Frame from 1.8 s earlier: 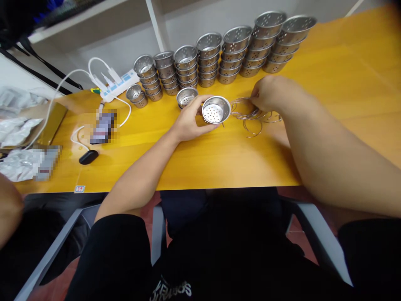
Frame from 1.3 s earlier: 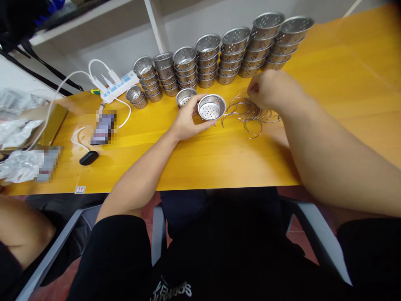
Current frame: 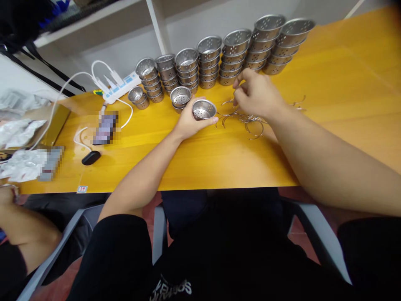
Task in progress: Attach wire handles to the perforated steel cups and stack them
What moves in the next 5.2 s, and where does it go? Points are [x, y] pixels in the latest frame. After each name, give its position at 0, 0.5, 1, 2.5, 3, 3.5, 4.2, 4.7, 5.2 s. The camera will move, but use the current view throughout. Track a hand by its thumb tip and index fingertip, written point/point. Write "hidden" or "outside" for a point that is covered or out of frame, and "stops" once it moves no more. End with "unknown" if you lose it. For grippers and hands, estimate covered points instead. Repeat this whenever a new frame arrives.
perforated steel cup: [204, 110] [202, 111] [201, 102] [205, 108] [203, 109] [203, 109] [202, 107] [193, 98] [171, 91]
short stack of steel cups: [180, 98] [173, 100] [179, 108] stops
curved wire handle: [238, 87] [235, 86] [226, 86] [207, 102] [203, 111] [203, 112] [202, 110] [192, 100] hidden
left hand: [217, 121]/[205, 100] [211, 120]/[200, 97] [212, 111]/[207, 88] [217, 117]/[207, 99] [215, 121]/[207, 101] [215, 120]/[206, 102] [214, 116]/[203, 97] [204, 111]/[188, 82] [182, 97]/[166, 80]
right hand: [236, 92]/[228, 86] [233, 91]/[226, 91] [227, 90]/[220, 88] [202, 101]/[207, 103] [204, 113]/[214, 108] [200, 118]/[213, 110] [205, 118]/[206, 113] [211, 108]/[206, 94] [208, 108]/[210, 101]

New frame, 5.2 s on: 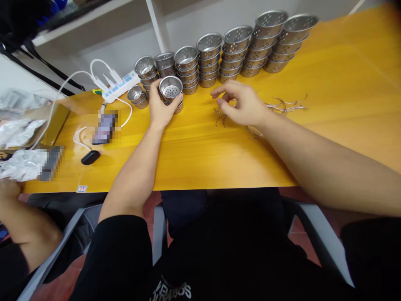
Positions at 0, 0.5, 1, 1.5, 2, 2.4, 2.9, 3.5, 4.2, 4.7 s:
left hand: [182, 96]/[165, 78] [187, 102]/[168, 79] [183, 101]/[167, 79] [182, 97]/[165, 80] [184, 97]/[163, 76] [186, 98]/[168, 75] [183, 97]/[169, 78] [186, 102]/[170, 83] [186, 100]/[172, 90] [188, 104]/[169, 85]
right hand: [208, 107]/[210, 100] [209, 106]/[208, 101] [210, 109]/[207, 103] [211, 110]/[207, 107] [209, 112]/[208, 108] [209, 111]/[207, 110] stops

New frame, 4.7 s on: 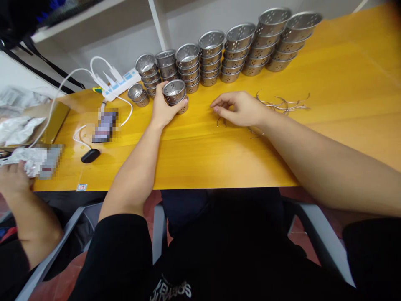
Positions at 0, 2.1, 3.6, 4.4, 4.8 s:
perforated steel cup: [137, 94] hidden [209, 107] stops
curved wire handle: hidden hidden hidden [225, 110] [229, 101]
right hand: [211, 113]/[208, 111] [212, 113]/[209, 112] [234, 108]/[235, 110] [227, 105]/[223, 106] [227, 99]/[222, 100]

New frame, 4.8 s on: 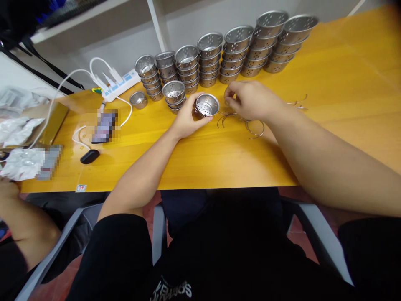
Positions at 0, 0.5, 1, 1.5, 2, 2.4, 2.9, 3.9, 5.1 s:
curved wire handle: [228, 102] [230, 94] [225, 98] [223, 101] [222, 104] [228, 88] [209, 102] [205, 110] [205, 112]
left hand: [207, 119]/[204, 94] [213, 122]/[204, 96] [215, 118]/[204, 94] [213, 118]/[204, 98] [212, 119]/[205, 96] [212, 118]/[204, 92] [214, 121]/[205, 94] [217, 119]/[209, 101] [216, 121]/[209, 101]
right hand: [226, 100]/[221, 101] [223, 91]/[226, 88] [214, 95]/[224, 93] [215, 99]/[222, 106] [213, 105]/[220, 103] [218, 90]/[227, 88] [204, 101]/[208, 99] [211, 111]/[214, 108] [205, 118]/[215, 109]

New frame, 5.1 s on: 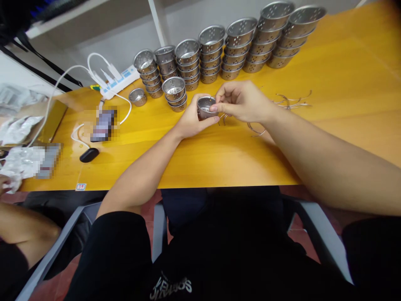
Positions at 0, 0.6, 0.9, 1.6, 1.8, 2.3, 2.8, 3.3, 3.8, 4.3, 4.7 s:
perforated steel cup: [207, 107] [207, 106] [205, 104] [204, 103] [205, 104] [207, 99] [168, 74] [170, 80] stops
curved wire handle: [206, 109] [207, 109] [205, 107] [204, 107] [204, 108] [204, 95] hidden hidden hidden hidden hidden
left hand: [217, 119]/[209, 98] [218, 117]/[209, 97] [216, 115]/[206, 94] [215, 115]/[204, 92] [215, 116]/[205, 91] [212, 116]/[200, 79] [176, 83]/[158, 65] [179, 88]/[159, 70] [160, 82]/[143, 65] [141, 94]/[121, 87] unknown
right hand: [205, 115]/[216, 106] [210, 101]/[213, 100] [212, 102]/[211, 104] [210, 113]/[209, 108] [211, 115]/[205, 112] [215, 97]/[209, 75] [212, 95]/[207, 84] [210, 99]/[213, 97] [210, 98]/[205, 94] [210, 101]/[208, 98] [211, 104]/[211, 102]

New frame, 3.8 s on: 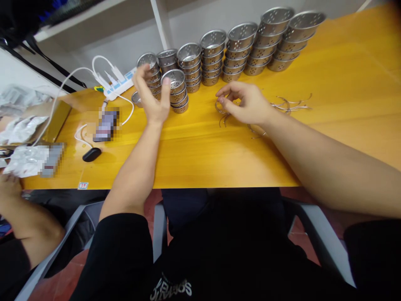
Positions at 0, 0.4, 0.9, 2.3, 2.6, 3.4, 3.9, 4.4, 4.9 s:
perforated steel cup: [177, 94] [177, 94] [177, 94] [171, 95] [164, 95] [136, 99] stops
perforated steel cup: [174, 82] [174, 82] [174, 82] [167, 82] [159, 84] [130, 91] stops
perforated steel cup: [137, 100] [137, 100] hidden [202, 107] [200, 106] [183, 102] [195, 96] [193, 95] [189, 98]
short stack of steel cups: [180, 105] [180, 105] [180, 105] [174, 104] [169, 104] [145, 108] stops
curved wire handle: hidden hidden hidden hidden hidden hidden [227, 118] [223, 111] [225, 101]
left hand: [163, 84]/[146, 67] [144, 95]/[124, 88] unknown
right hand: [211, 100]/[207, 96] [212, 103]/[209, 99] [212, 106]/[212, 104] [227, 112]/[224, 114] [222, 113]/[223, 115] [231, 118]/[227, 116] [239, 114]/[239, 115] [230, 112]/[233, 109] [224, 105]/[219, 104]

